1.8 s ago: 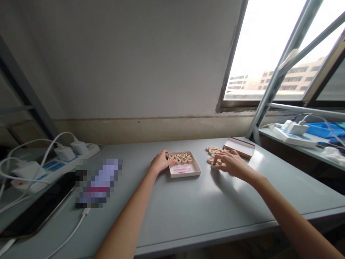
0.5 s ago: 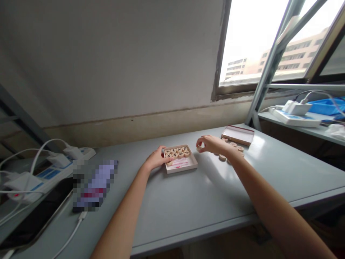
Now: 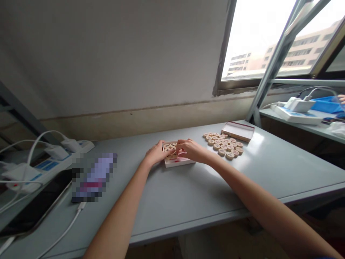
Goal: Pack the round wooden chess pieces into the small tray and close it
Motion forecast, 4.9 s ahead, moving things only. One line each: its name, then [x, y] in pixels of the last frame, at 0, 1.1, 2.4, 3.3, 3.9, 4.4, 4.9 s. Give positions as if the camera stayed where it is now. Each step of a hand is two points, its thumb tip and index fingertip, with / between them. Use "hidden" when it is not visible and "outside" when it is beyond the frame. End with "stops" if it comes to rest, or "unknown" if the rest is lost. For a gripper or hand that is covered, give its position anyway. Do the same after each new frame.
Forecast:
round wooden chess piece, dark character: hidden hidden hidden [203, 135] [169, 159] stops
left hand: [174, 150]/[166, 144] [176, 153]/[166, 144] [175, 152]/[166, 143] [174, 152]/[166, 143] [170, 147]/[165, 143] [174, 160]/[165, 140] [174, 158]/[170, 142]
right hand: [178, 154]/[177, 155] [186, 152]/[184, 155] [190, 155]/[187, 153] [205, 137]/[203, 138] [172, 160]/[167, 161] [210, 145]/[210, 142] [200, 147]/[199, 146]

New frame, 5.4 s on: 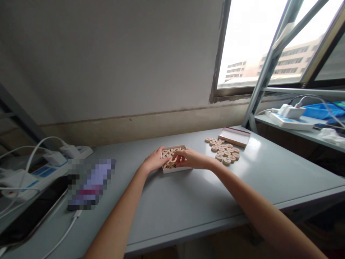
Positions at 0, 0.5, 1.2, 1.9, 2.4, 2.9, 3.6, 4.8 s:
round wooden chess piece, dark character: hidden hidden hidden hidden [228, 163] [190, 159] [187, 163] [187, 163]
left hand: [171, 158]/[165, 147] [175, 162]/[163, 146] [175, 163]/[164, 146] [173, 162]/[163, 146] [171, 158]/[164, 147] [170, 157]/[164, 147] [162, 151]/[162, 148] [164, 149]/[163, 151]

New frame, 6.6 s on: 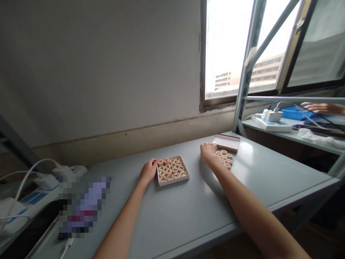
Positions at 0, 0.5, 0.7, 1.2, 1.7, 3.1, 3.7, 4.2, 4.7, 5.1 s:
round wooden chess piece, red character: [203, 150] [174, 154] [173, 159] stops
round wooden chess piece, red character: hidden hidden hidden hidden [200, 148] [177, 158] stops
round wooden chess piece, red character: hidden hidden hidden hidden hidden hidden [208, 159] [208, 159] [185, 161] [167, 162]
left hand: [156, 161]/[159, 161] [156, 161]/[159, 161] [156, 161]/[159, 161] [156, 161]/[159, 161] [156, 161]/[159, 161] [156, 161]/[159, 161] [155, 163]/[160, 161] [161, 162]/[164, 163] [164, 165]/[165, 163] [163, 165]/[165, 163]
right hand: [203, 149]/[202, 149] [173, 155]/[174, 153] [172, 161]/[172, 157] [204, 143]/[201, 143] [201, 151]/[197, 149] [190, 149]/[188, 148] [163, 163]/[162, 162] [176, 155]/[174, 154] unknown

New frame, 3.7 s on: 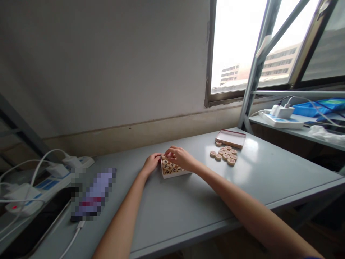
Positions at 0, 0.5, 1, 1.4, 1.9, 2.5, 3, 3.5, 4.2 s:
round wooden chess piece, red character: [212, 154] [212, 154] [189, 155] [171, 156] stops
round wooden chess piece, red character: [218, 157] [218, 157] [218, 157] [218, 157] [218, 157] [209, 157] [179, 154] stops
left hand: [159, 157]/[164, 155] [165, 156]/[167, 157] [168, 159]/[169, 157] [167, 158]/[169, 157] [163, 160]/[166, 156] [161, 159]/[161, 167] [162, 157]/[163, 163] stops
right hand: [167, 157]/[166, 156] [179, 150]/[178, 149] unknown

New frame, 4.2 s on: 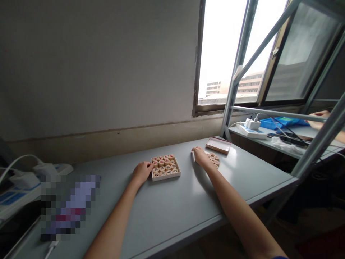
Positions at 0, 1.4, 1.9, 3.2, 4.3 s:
round wooden chess piece, red character: [194, 152] [173, 160] stops
round wooden chess piece, red character: hidden hidden [188, 154] [158, 167] hidden
left hand: [152, 164]/[153, 170] [152, 163]/[153, 170] [152, 164]/[153, 169] [160, 167]/[151, 175] [160, 167]/[151, 175]
right hand: [197, 153]/[191, 152] [196, 152]/[202, 147] [187, 155]/[188, 152] [180, 158]/[178, 155] [164, 168]/[164, 164]

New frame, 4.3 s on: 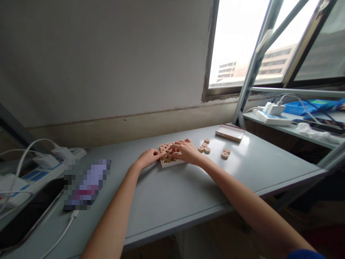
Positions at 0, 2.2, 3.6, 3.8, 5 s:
round wooden chess piece, red character: hidden [200, 148] [176, 152] stops
round wooden chess piece, red character: hidden hidden [204, 146] [200, 147] [183, 150]
left hand: [166, 154]/[157, 160] [77, 169]/[60, 167] [160, 155]/[160, 162] [160, 156]/[160, 163] [160, 159]/[160, 167]
right hand: [170, 155]/[171, 151] [205, 149]/[198, 148] [205, 146]/[206, 147] [201, 146]/[203, 147] [185, 152]/[184, 148]

